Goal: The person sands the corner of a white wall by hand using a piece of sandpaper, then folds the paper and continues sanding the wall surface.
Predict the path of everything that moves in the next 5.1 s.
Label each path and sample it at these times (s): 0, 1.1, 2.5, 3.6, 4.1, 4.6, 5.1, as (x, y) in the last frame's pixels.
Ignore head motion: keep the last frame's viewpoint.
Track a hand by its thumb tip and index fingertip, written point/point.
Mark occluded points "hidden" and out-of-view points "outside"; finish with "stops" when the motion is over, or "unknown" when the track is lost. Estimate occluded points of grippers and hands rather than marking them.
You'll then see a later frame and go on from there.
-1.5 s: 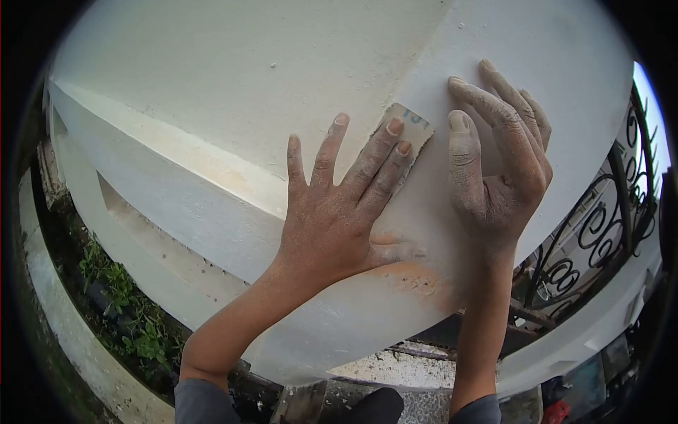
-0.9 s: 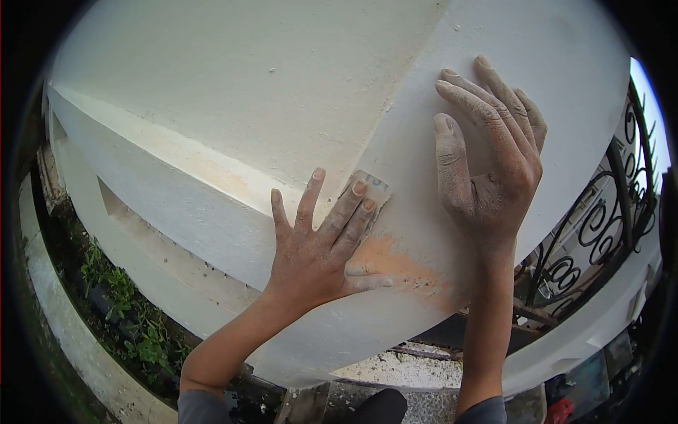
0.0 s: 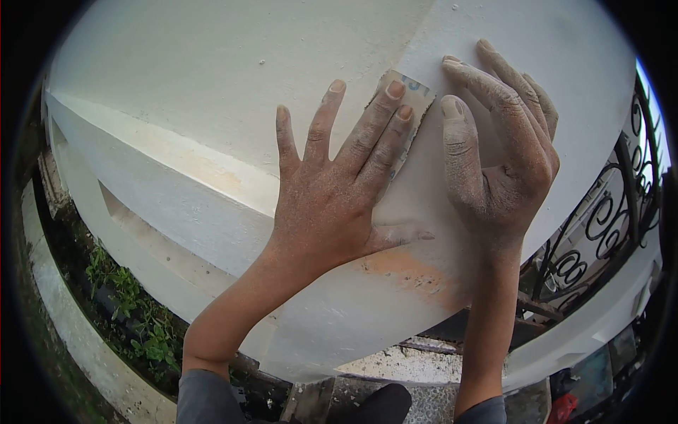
piece of sandpaper: (400, 117) hidden (395, 140) (385, 144) (361, 193) (395, 137) (386, 131)

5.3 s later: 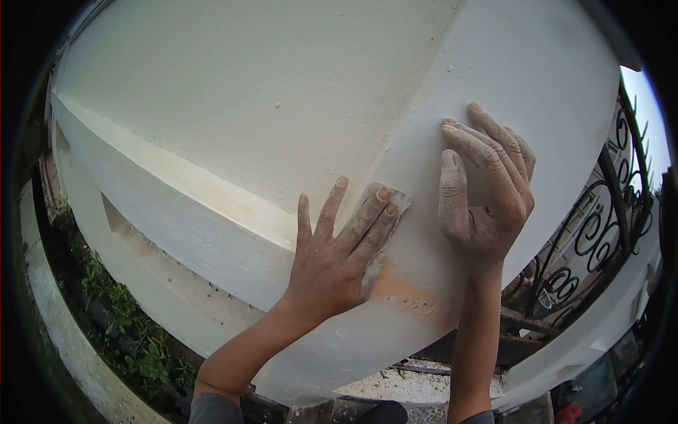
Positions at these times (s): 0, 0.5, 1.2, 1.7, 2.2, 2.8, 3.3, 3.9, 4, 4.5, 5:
piece of sandpaper: (383, 215) (397, 172) (381, 186) (384, 199) (364, 235) (380, 188) (354, 245) (386, 177) (374, 200) (338, 243) (370, 220)
left hand: (370, 252)/(392, 199) (382, 222)/(406, 163) (379, 233)/(385, 170) (383, 248)/(387, 187) (362, 272)/(368, 219) (376, 241)/(381, 173) (358, 280)/(359, 225) (384, 234)/(386, 167) (373, 254)/(373, 189) (344, 278)/(341, 222) (364, 264)/(365, 210)

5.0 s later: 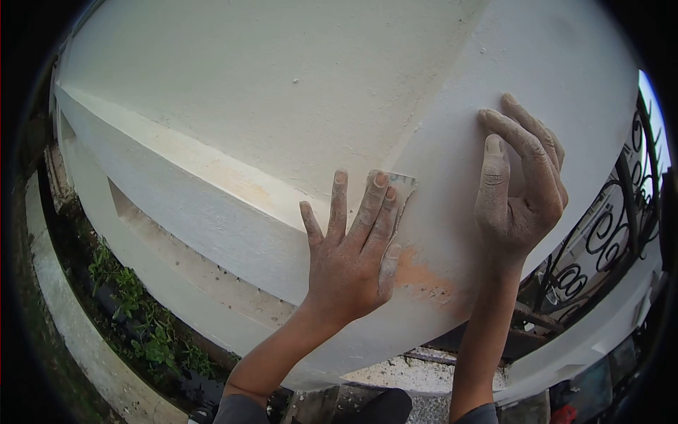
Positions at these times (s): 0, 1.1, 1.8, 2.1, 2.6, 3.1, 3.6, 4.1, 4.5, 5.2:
piece of sandpaper: (392, 204) (379, 229) (384, 233) (386, 230) (398, 212) (432, 135) (404, 190) (394, 219) (391, 193) (385, 208)
left hand: (383, 250)/(387, 192) (368, 270)/(381, 218) (373, 274)/(387, 222) (373, 268)/(390, 215) (384, 251)/(400, 199) (412, 199)/(430, 129) (393, 245)/(407, 181) (387, 266)/(394, 207) (384, 246)/(390, 182) (382, 255)/(385, 191)

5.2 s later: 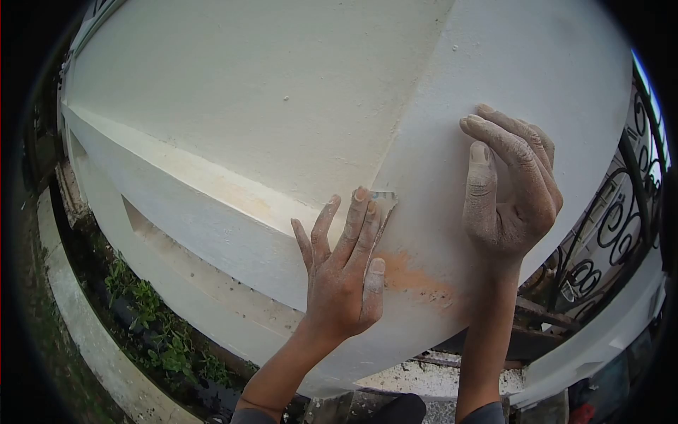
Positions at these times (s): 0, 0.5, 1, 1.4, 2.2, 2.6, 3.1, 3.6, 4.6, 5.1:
piece of sandpaper: (376, 215) (407, 152) (394, 197) (383, 240) (371, 250) (375, 258) (377, 187) (380, 236) (401, 153) (392, 227)
left hand: (376, 261)/(375, 199) (404, 218)/(402, 144) (395, 247)/(394, 184) (381, 274)/(386, 220) (363, 287)/(371, 238) (369, 295)/(371, 243) (378, 245)/(374, 185) (383, 270)/(380, 217) (398, 212)/(400, 145) (391, 263)/(394, 206)
right hand: (474, 150)/(470, 125) (476, 150)/(472, 124) (476, 155)/(473, 128) (478, 153)/(473, 128) (476, 156)/(471, 131) (488, 153)/(477, 129) (494, 155)/(482, 130) (497, 156)/(485, 131) (494, 156)/(484, 132) (481, 157)/(467, 130)

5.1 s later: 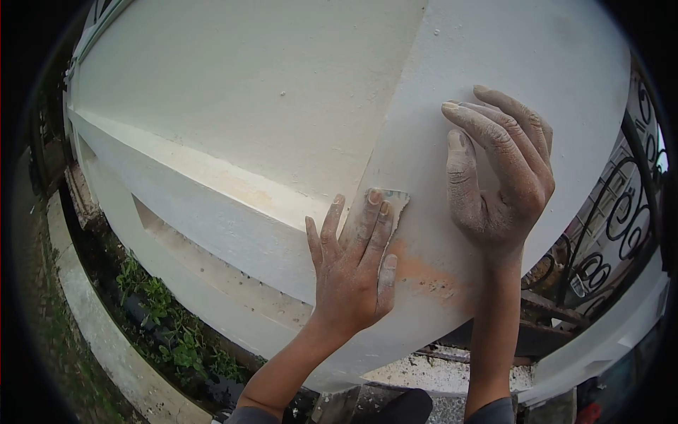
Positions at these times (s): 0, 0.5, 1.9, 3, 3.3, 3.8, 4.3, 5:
piece of sandpaper: (388, 215) hidden (390, 195) (365, 207) (374, 187) (366, 238) (364, 216) (364, 206)
right hand: (470, 140)/(451, 111) (451, 158)/(431, 111) (456, 199)/(445, 157) (456, 200)/(447, 160) (456, 199)/(447, 161) (458, 198)/(448, 164) stops

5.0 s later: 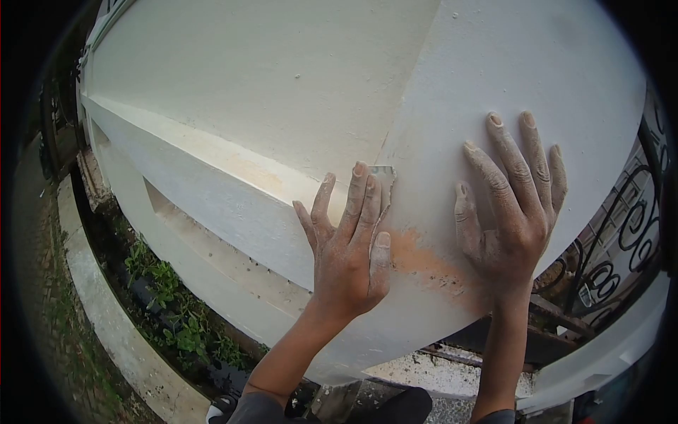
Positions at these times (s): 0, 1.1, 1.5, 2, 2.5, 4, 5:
piece of sandpaper: (377, 193) (374, 198) (368, 197) (372, 208) (385, 205) (394, 174) (396, 202)
left hand: (381, 240)/(373, 176) (374, 250)/(372, 192) (374, 239)/(367, 179) (373, 253)/(369, 197) (383, 246)/(383, 188) (393, 224)/(390, 157) (390, 248)/(391, 184)
right hand: (477, 189)/(469, 154) (479, 189)/(468, 158) (477, 192)/(468, 162) (478, 191)/(469, 163) (480, 193)/(469, 163) (483, 193)/(472, 166) (483, 195)/(472, 168)

